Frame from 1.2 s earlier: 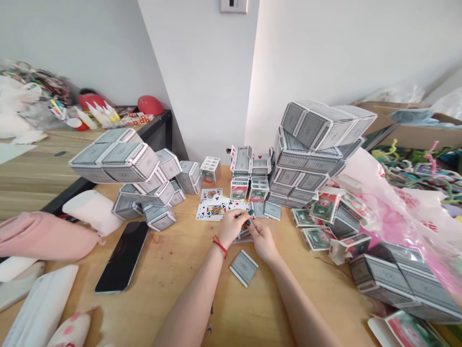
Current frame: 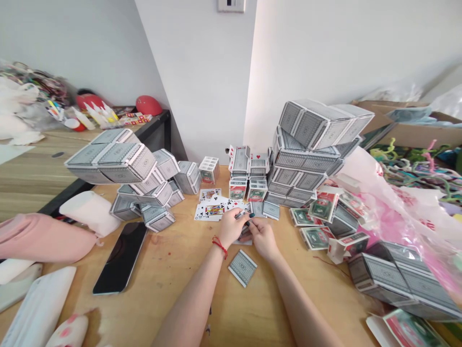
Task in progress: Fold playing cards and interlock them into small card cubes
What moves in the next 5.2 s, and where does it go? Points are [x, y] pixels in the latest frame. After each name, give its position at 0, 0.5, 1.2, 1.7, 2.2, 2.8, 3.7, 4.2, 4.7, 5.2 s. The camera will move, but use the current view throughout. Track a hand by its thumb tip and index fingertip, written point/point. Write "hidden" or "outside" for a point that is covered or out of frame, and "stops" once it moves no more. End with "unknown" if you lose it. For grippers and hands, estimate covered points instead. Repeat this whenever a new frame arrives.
folded grey-backed playing cards: [247, 224] [246, 223] [248, 221] [249, 221] [247, 218] [250, 218] [247, 217] [249, 217] stops
left hand: [250, 214]/[249, 220] [247, 212]/[250, 218] [250, 213]/[245, 223] [245, 212]/[246, 223] [242, 209]/[245, 216] [248, 216]/[256, 210] [239, 214]/[248, 203] [244, 214]/[254, 207] [240, 211]/[246, 206] [240, 208]/[241, 202]
right hand: [246, 222]/[243, 228] [245, 223]/[243, 228] [250, 220]/[252, 223] [251, 217]/[253, 225] [247, 221]/[249, 220] [254, 218]/[253, 210] [255, 216]/[249, 216] [254, 215]/[249, 217] [255, 213]/[247, 212] [259, 212]/[250, 210]

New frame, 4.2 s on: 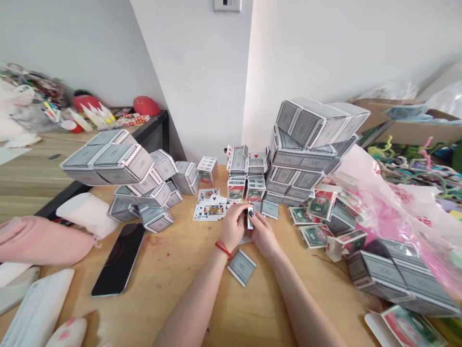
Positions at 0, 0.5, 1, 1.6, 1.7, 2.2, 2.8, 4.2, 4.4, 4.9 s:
left hand: [243, 214]/[253, 206] [239, 211]/[245, 205] [238, 207]/[239, 202] [237, 208]/[236, 203] [242, 211]/[241, 206] [253, 224]/[252, 228] [258, 224]/[248, 211] [251, 225]/[253, 205] stops
right hand: [253, 215]/[248, 217] [253, 213]/[245, 212] [257, 211]/[248, 210] [259, 211]/[255, 209] [262, 210]/[258, 209] [261, 211]/[259, 213] [262, 210]/[260, 212] [256, 213]/[257, 214] stops

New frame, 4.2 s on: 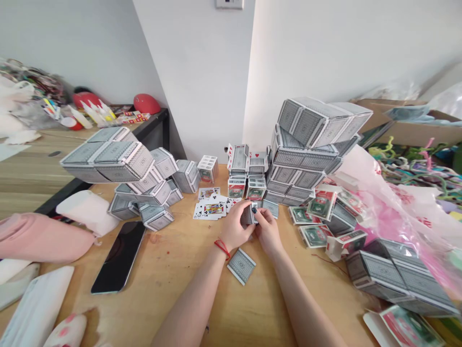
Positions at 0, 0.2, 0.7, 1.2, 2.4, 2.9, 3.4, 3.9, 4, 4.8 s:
left hand: [251, 224]/[254, 204] [252, 224]/[253, 204] [254, 224]/[254, 204] [253, 225]/[254, 205] [256, 227]/[256, 205] [256, 227]/[256, 206] [254, 227]/[254, 206] [256, 229]/[259, 208] [256, 228]/[258, 208] [243, 209]/[246, 200]
right hand: [256, 212]/[257, 213] [257, 212]/[257, 213] [256, 212]/[257, 214] [256, 213]/[259, 214] [257, 214]/[254, 209] [257, 215]/[258, 209] [256, 215]/[257, 209] [257, 217]/[258, 210] [257, 216]/[257, 210] [248, 222]/[261, 210]

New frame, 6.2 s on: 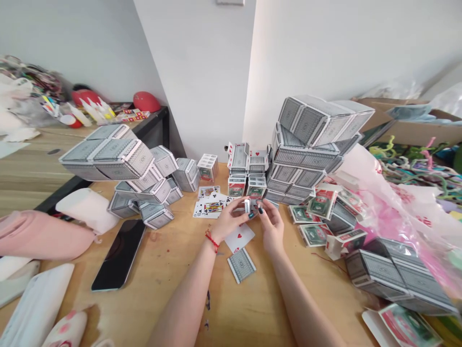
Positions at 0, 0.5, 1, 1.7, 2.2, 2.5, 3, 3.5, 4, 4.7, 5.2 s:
left hand: [251, 216]/[250, 198] [255, 223]/[254, 202] [255, 224]/[255, 205] [257, 227]/[257, 208] [252, 223]/[256, 207] [248, 220]/[257, 206] [245, 220]/[258, 211] [244, 221]/[253, 203] [245, 223]/[253, 204] [245, 224]/[254, 206] [249, 225]/[256, 206]
right hand: [262, 211]/[265, 201] [262, 212]/[262, 200] [259, 212]/[260, 202] [259, 211]/[256, 206] [259, 214]/[256, 201] [259, 213]/[254, 204] [258, 213]/[255, 207] [258, 212]/[253, 210] [255, 212]/[247, 213] [254, 215]/[252, 224] [254, 214]/[256, 226]

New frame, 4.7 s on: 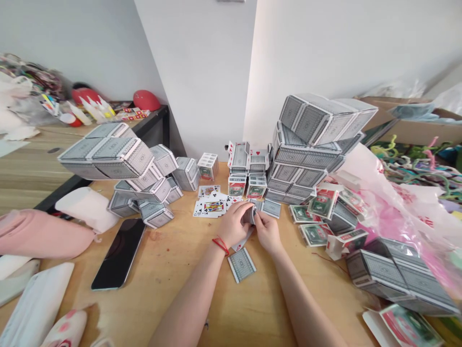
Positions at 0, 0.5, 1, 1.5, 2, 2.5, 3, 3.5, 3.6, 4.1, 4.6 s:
left hand: [245, 224]/[254, 206] [250, 225]/[256, 206] [249, 223]/[257, 206] [248, 222]/[254, 204] [249, 220]/[254, 202] [252, 222]/[260, 208] [251, 212]/[249, 203] [252, 213]/[250, 217] [252, 213]/[250, 218] [251, 214]/[251, 218] [245, 210]/[248, 217]
right hand: [255, 214]/[252, 223] [255, 214]/[256, 225] [255, 217]/[249, 220] [255, 215]/[248, 215] [252, 217]/[247, 215] [252, 217]/[255, 223] [256, 214]/[253, 217] [259, 211]/[254, 225] stops

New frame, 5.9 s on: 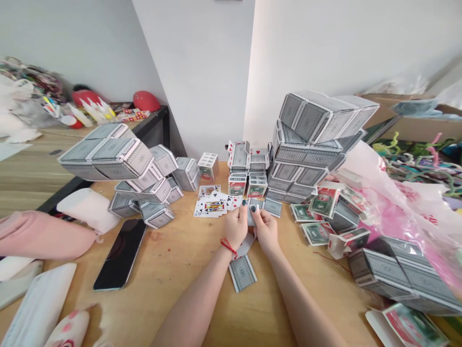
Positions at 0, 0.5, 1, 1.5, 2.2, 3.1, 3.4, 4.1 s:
black-suit face playing card: [212, 206] [212, 206] [212, 205] [216, 205] [221, 205] [254, 207] stops
left hand: [245, 205]/[244, 222] [245, 204]/[242, 221] [226, 201]/[227, 197] [230, 205]/[230, 196] [232, 206]/[224, 194] [245, 214]/[245, 192] [230, 206]/[220, 192] [238, 207]/[232, 195]
right hand: [254, 210]/[256, 223] [255, 210]/[253, 220] [259, 208]/[266, 200] [260, 209]/[263, 201] [260, 209]/[258, 206] [260, 209]/[258, 212] stops

